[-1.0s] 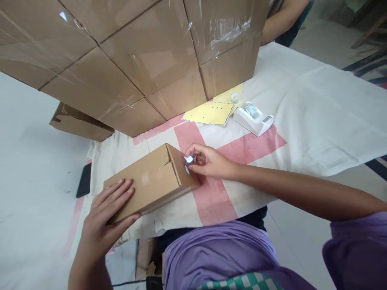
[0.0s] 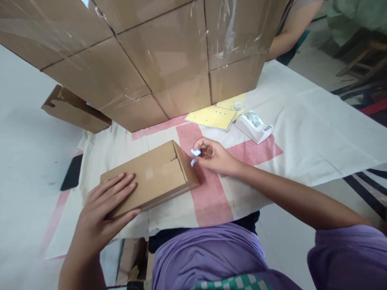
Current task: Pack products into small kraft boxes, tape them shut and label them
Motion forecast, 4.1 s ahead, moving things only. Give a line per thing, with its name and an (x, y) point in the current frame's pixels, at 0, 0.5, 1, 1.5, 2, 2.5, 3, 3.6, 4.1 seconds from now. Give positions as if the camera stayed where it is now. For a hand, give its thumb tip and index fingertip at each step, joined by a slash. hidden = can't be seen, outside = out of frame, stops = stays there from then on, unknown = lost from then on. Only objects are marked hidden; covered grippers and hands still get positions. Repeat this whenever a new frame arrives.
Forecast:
small blue-edged label: (193, 162) (217, 120) (214, 115) (208, 117) (192, 166) (191, 163) (188, 163) (187, 158) (188, 160)
small blue-edged label: (196, 151) (213, 114) (214, 115) (216, 117) stops
left hand: (136, 204)/(135, 182) (140, 206)/(135, 182) (141, 205)/(136, 182) (140, 204)/(135, 180) (137, 199)/(135, 177) stops
right hand: (195, 159)/(196, 151) (217, 116)/(218, 111) (214, 115)/(211, 115) (206, 118)/(210, 117) (191, 170)/(192, 166) (188, 165)/(189, 162) (185, 162)/(200, 151) (182, 159)/(199, 155) (187, 171)/(201, 159)

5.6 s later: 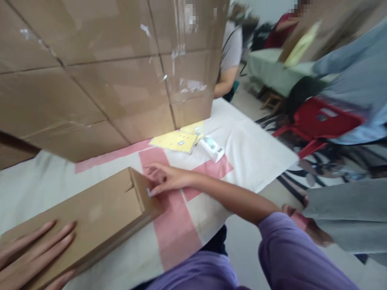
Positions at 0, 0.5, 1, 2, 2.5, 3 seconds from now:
small kraft box: hidden (89, 223) (141, 233) (244, 119) (236, 109) (232, 107)
right hand: (152, 200)/(144, 172) (161, 232)/(145, 201) outside/(169, 216) (253, 132)/(263, 111) (244, 118)/(250, 99) (244, 114)/(246, 102)

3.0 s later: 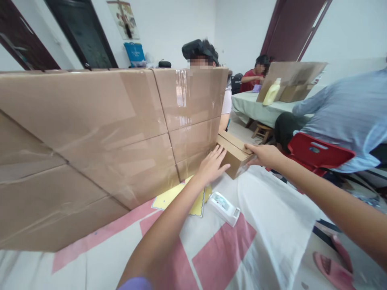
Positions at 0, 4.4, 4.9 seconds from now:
right hand: (246, 162)/(244, 149) outside outside

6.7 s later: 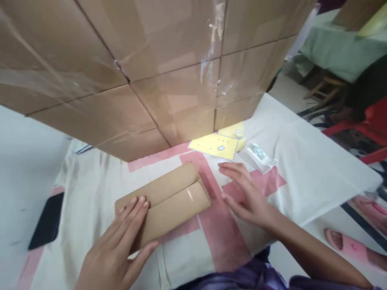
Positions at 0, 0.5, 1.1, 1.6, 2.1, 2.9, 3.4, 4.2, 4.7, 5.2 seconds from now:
small kraft box: (163, 205) (162, 203) (163, 204) (164, 205) (167, 202) (168, 205) (167, 206) (172, 207) (163, 194) (163, 191)
piece of clear tape: hidden hidden hidden (268, 166) (266, 170) (179, 188) (177, 191) (179, 191) (165, 184) (165, 184)
left hand: (153, 236)/(147, 204) (158, 240)/(149, 204) (157, 236)/(151, 206) (158, 237)/(151, 207) (160, 233)/(151, 204) (177, 232)/(160, 208) (179, 231)/(160, 208) (180, 232)/(162, 208) (159, 222)/(146, 197) (154, 219)/(146, 193)
right hand: (224, 190)/(220, 170) (266, 160)/(273, 163) (268, 159)/(274, 165) (265, 164)/(271, 173) (265, 170)/(268, 176) (177, 192)/(181, 197) (179, 193)/(181, 199) (177, 195)/(191, 196) (226, 143)/(229, 143) (214, 150)/(214, 154)

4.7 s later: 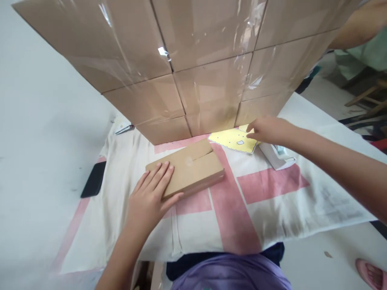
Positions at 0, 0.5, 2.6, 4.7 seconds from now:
small kraft box: (186, 169) (185, 169) outside (303, 83)
left hand: (180, 192)/(174, 167) (176, 190)/(173, 165) (353, 94)/(345, 95) (240, 137)/(248, 136)
right hand: (247, 137)/(250, 138) (234, 143)/(233, 146) unknown

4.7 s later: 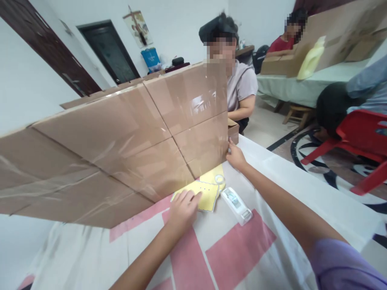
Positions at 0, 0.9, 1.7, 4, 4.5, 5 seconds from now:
small kraft box: hidden (75, 191) (61, 196) hidden hidden outside
white Super Meal snack pouch: hidden (52, 214) (49, 216) (149, 219) stops
small blue-edged label: hidden (88, 198) (62, 213) hidden (95, 272) (163, 200)
left hand: (192, 200)/(201, 194) (60, 244)/(55, 240) (47, 214)/(51, 210) outside (94, 273)/(98, 265) (158, 206)/(160, 203)

